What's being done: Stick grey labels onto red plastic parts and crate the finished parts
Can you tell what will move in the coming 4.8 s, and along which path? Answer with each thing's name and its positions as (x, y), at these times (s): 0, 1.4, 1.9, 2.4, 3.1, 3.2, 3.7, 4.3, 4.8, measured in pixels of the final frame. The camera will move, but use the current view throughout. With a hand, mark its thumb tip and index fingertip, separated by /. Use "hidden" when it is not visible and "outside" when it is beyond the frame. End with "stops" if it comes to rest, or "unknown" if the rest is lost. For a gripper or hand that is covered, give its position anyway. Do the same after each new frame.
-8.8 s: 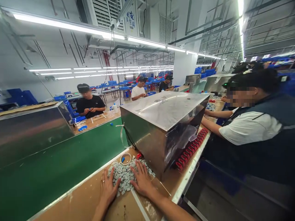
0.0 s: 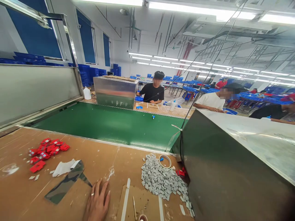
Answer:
bunch of red plastic parts: hidden hidden hidden outside (118, 172) stops

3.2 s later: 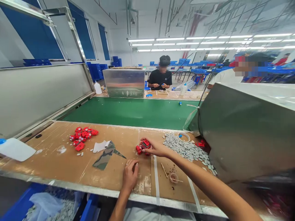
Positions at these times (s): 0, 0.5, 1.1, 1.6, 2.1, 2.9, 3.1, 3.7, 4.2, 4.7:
red plastic part: hidden (177, 209) (168, 198) (169, 187) (165, 185) (166, 190) stops
thin wooden glue stick: (177, 180) (177, 180) (177, 180) (179, 177) (178, 174) (177, 185) (176, 186) (174, 184) (174, 184) (178, 176)
left hand: (136, 163)/(139, 162) (177, 217)/(184, 201) (175, 208)/(171, 196) (174, 194)/(170, 188) (170, 189)/(167, 185) (171, 193)/(167, 189) (171, 194)/(167, 190) (171, 193)/(167, 190) (170, 192)/(167, 189) (171, 191)/(170, 188)
right hand: (142, 151)/(140, 141) (183, 199)/(162, 192) (189, 197)/(187, 191) (181, 178)/(177, 178) (181, 173)/(182, 178) (181, 186)/(183, 189) (179, 186)/(180, 189) (176, 183)/(178, 188) (176, 182)/(177, 187) (180, 178)/(177, 177)

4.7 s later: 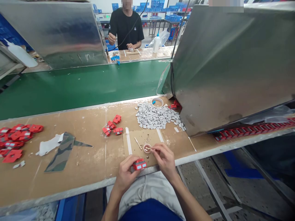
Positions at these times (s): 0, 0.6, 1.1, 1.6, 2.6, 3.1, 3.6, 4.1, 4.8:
red plastic part: (140, 165) (138, 166) (130, 184) (129, 128) (133, 127) (133, 127) (132, 127) (134, 127) (135, 127)
small grey label: hidden hidden hidden (144, 110) (140, 119) (141, 118) (141, 120) (138, 123) (137, 125)
left hand: (144, 167)/(142, 163) (142, 171)/(140, 162) (133, 191)/(130, 172) (133, 132)/(133, 124) (136, 129)/(134, 123) (135, 129)/(134, 122) (132, 128)/(135, 121) (135, 128)/(135, 124) (136, 129)/(137, 125)
right hand: (152, 150)/(149, 150) (155, 128)/(153, 129) (155, 125)/(152, 128) (143, 113)/(142, 110) (140, 118)/(140, 120) (141, 116)/(141, 118) (139, 118)/(140, 122) (137, 122)/(138, 124) (136, 124)/(138, 127)

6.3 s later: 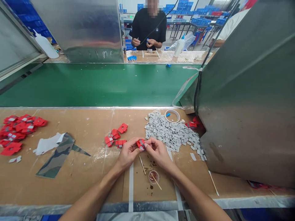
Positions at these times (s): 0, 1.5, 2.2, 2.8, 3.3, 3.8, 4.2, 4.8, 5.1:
red plastic part: (141, 144) (144, 141) (152, 152) (248, 184) (255, 184) (279, 193) hidden hidden hidden
red plastic part: hidden hidden hidden (108, 141) (118, 141) (129, 142) (138, 142) (141, 147) (141, 145)
left hand: (145, 148)/(145, 140) (140, 144)/(140, 144) (144, 154)/(146, 151) (108, 145)/(110, 136) unknown
right hand: (143, 145)/(145, 148) (144, 145)/(140, 138) (153, 157)/(148, 149) (249, 187)/(245, 182) (251, 184)/(252, 182) (284, 209)/(279, 201) (206, 183)/(202, 177) (184, 168)/(182, 166) (184, 169)/(181, 166)

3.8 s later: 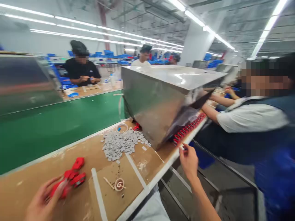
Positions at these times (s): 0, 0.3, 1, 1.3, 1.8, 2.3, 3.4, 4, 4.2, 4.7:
red plastic part: (88, 172) (96, 165) (101, 167) (100, 166) (99, 170) (92, 170) (97, 166) (104, 165) stops
thin wooden glue stick: (121, 185) (121, 185) (121, 185) (121, 185) (121, 185) (121, 185) (122, 180) (112, 157) (107, 157) (105, 161)
right hand: (179, 146)/(180, 144) (150, 159)/(149, 158) (140, 161)/(142, 161) (140, 162)/(141, 162) (139, 162)/(141, 162) (137, 177)/(135, 171) (123, 178)/(125, 182) (113, 155)/(117, 158) (107, 154)/(110, 156) (106, 158)/(108, 161)

